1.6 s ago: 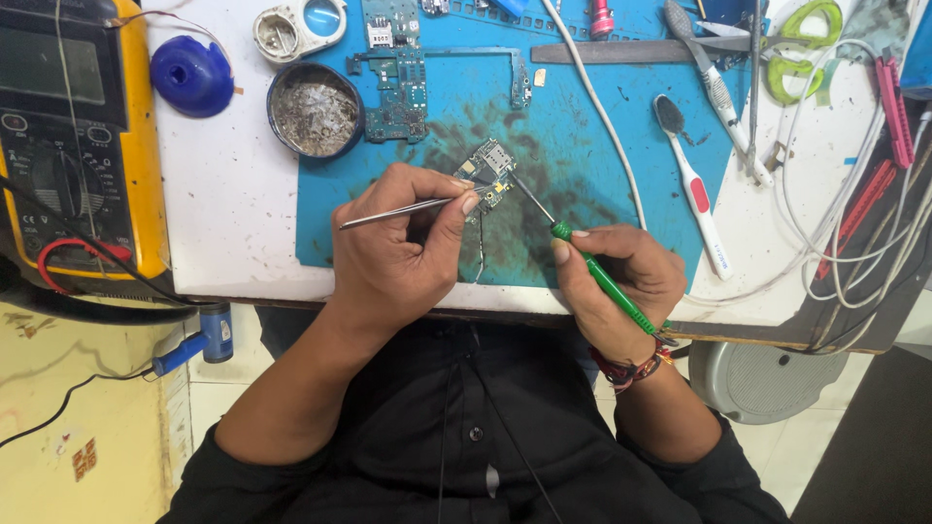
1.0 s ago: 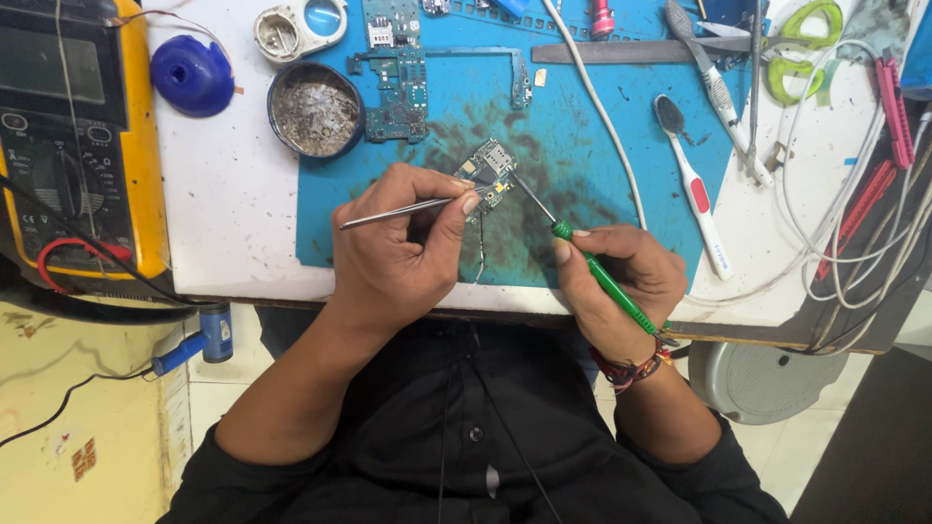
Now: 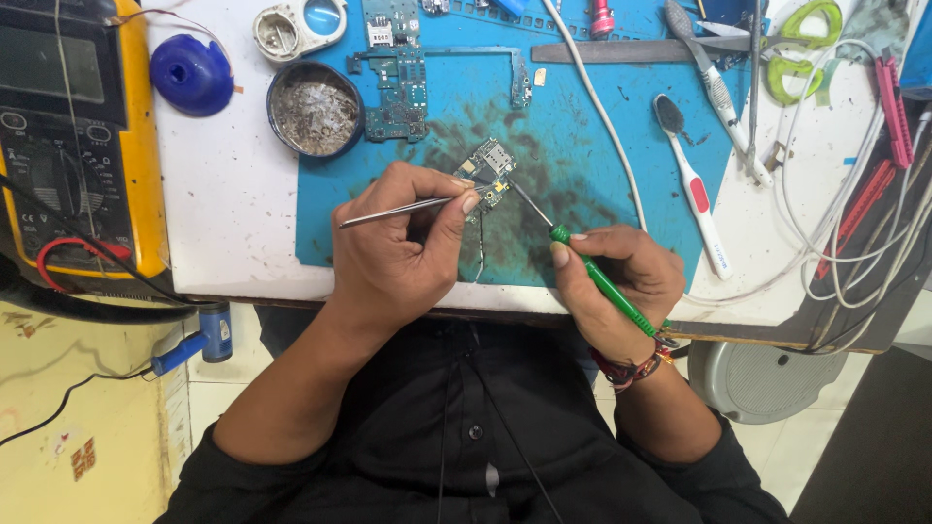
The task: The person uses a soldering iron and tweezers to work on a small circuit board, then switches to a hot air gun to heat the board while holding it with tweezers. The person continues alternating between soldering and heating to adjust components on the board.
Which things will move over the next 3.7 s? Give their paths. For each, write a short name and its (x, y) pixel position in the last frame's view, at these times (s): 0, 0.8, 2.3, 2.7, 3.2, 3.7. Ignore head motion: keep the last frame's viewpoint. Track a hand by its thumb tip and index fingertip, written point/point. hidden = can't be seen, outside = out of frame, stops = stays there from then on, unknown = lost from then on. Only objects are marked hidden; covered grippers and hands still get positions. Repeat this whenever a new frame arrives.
green soldering iron: (587, 263) (584, 268) (540, 153) (513, 115) (570, 172) (597, 239)
metal tweezers: (409, 208) (410, 209) (323, 122) (329, 123) (379, 179) (416, 248)
small circuit board: (486, 175) (486, 175) (481, 138) (477, 147) (476, 173) (476, 173)
left hand: (469, 192)/(451, 190) (471, 193)/(453, 190) (375, 100)/(352, 94) (379, 101)/(359, 91) (439, 170)/(430, 162) (464, 222)/(452, 216)
right hand: (563, 247)/(577, 241) (560, 251)/(572, 246) (488, 171)/(508, 125) (487, 173)/(485, 84) (549, 177)/(565, 103) (563, 217)/(579, 208)

